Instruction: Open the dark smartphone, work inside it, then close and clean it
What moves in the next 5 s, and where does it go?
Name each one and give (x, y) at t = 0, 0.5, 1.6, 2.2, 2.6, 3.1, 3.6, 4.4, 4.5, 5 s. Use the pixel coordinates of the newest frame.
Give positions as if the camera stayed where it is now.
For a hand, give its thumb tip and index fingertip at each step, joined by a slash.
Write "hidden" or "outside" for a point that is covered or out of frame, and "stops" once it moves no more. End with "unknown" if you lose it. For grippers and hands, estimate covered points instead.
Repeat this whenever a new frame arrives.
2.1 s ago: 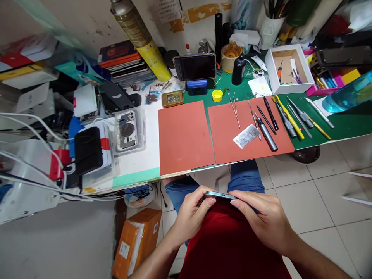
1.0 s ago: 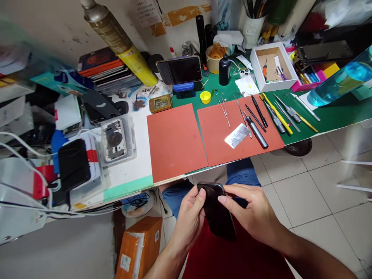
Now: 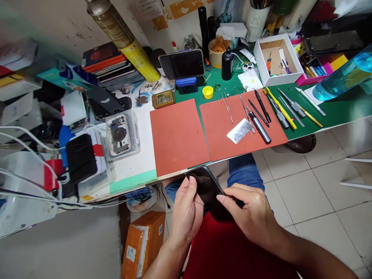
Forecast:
dark smartphone: (210, 192) (204, 189) (192, 180) (185, 165) (180, 146) (179, 137) stops
left hand: (197, 175)/(201, 173) (185, 173)/(189, 168) (167, 167)/(173, 160) (164, 158)/(169, 150) (170, 152)/(165, 147) (172, 143)/(169, 141) stops
right hand: (222, 193)/(228, 211) (221, 198)/(221, 214) (217, 189)/(218, 207) (203, 166)/(199, 173) (206, 141)/(199, 140) (206, 131)/(192, 122) (204, 129)/(192, 125) (198, 129)/(189, 126) stops

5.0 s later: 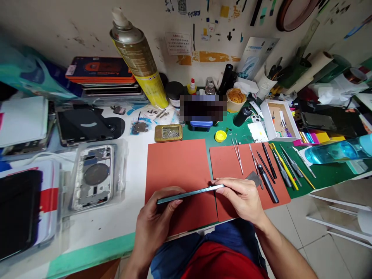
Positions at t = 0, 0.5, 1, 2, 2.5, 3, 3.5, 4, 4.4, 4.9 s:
dark smartphone: (191, 194) (191, 193) (188, 188) (223, 250) (225, 253) (227, 262) (225, 263) (224, 272) (224, 271) (222, 268)
left hand: (180, 197)/(179, 194) (180, 197)/(180, 195) (177, 193)/(173, 195) (226, 247)/(217, 241) (225, 246)/(219, 238) (214, 230)/(210, 214) (215, 233)/(222, 204) (219, 235)/(221, 211) (216, 233)/(221, 215) (207, 227)/(218, 219)
right hand: (217, 187)/(210, 186) (205, 191)/(205, 186) (245, 178)/(242, 179) (242, 248)/(241, 241) (246, 246)/(242, 249) (244, 235)/(235, 221) (242, 217)/(231, 202) (238, 207)/(221, 220) (236, 212)/(219, 204) (238, 229)/(220, 211)

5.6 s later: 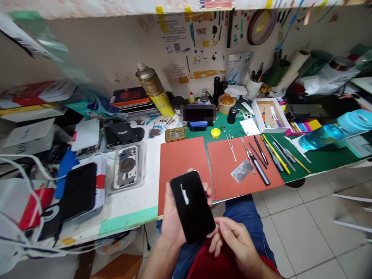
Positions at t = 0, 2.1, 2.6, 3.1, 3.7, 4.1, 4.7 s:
dark smartphone: (192, 206) (184, 191) (187, 193) (186, 195) (186, 195) (186, 192) (193, 193)
left hand: (173, 181)/(196, 176) (172, 168)/(183, 161) (169, 172)/(187, 162) (163, 174)/(186, 162) (166, 174)/(187, 163) (161, 174)/(183, 161) (199, 186)/(196, 171)
right hand: (220, 221)/(207, 224) (292, 135)/(285, 130) (243, 196)/(251, 191) (235, 199)/(237, 196) (239, 200)/(238, 197) (219, 214)/(221, 211) (217, 208)/(205, 210)

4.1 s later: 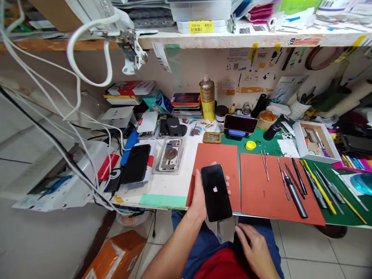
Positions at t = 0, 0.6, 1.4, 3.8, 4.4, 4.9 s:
dark smartphone: (216, 192) (227, 195) (251, 191) hidden hidden (208, 190)
white cleaning wipe: hidden hidden hidden hidden outside (317, 180)
left hand: (199, 168)/(216, 163) (234, 190)/(229, 175) (251, 189)/(250, 180) unknown
right hand: (237, 227)/(237, 225) (253, 217)/(233, 216) (255, 194)/(249, 188) outside outside (326, 181)/(314, 170)

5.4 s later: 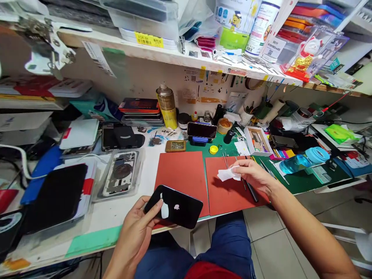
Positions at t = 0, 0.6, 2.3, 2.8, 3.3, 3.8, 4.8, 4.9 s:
dark smartphone: (174, 206) (171, 204) (167, 203) (160, 196) (163, 207) (177, 223) (188, 224) (189, 226)
white cleaning wipe: (228, 174) (223, 178) hidden hidden (195, 220) (205, 236) (210, 221) (208, 218)
left hand: (166, 200)/(157, 201) (164, 198)/(157, 200) (153, 187)/(155, 180) (148, 189)/(150, 177) (165, 198)/(154, 187) (179, 211)/(166, 195) (189, 218)/(175, 198) (192, 220)/(178, 200)
right hand: (231, 170)/(233, 172) (220, 164)/(225, 177) (204, 118)/(205, 114) (204, 117)/(203, 117) (198, 215)/(192, 213) (203, 222)/(202, 224) (208, 219)/(206, 222) (208, 217)/(206, 218)

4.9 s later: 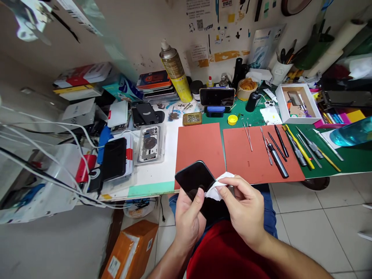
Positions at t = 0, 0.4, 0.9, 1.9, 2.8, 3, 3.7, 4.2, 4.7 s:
dark smartphone: (202, 191) (218, 202) (217, 202) (216, 209) (218, 211) (219, 211) (220, 212) (222, 217) (232, 225)
white cleaning wipe: (219, 187) (217, 164) (225, 185) (226, 204) (230, 193) (230, 185) (231, 192) (236, 191) (229, 199)
left hand: (203, 186)/(193, 168) (215, 195)/(211, 178) (217, 197)/(214, 179) (215, 200)/(216, 180) (218, 204)/(219, 186) (220, 205)/(220, 187) (221, 205)/(221, 188) (225, 212)/(228, 194) (238, 220)/(244, 204)
right hand: (219, 185)/(217, 186) (223, 160)/(222, 157) (224, 185)/(228, 182) (228, 198)/(229, 194) (231, 187)/(231, 187) (232, 184)/(232, 183) (231, 190)/(233, 190) (236, 189)/(237, 188) (228, 195)/(224, 201)

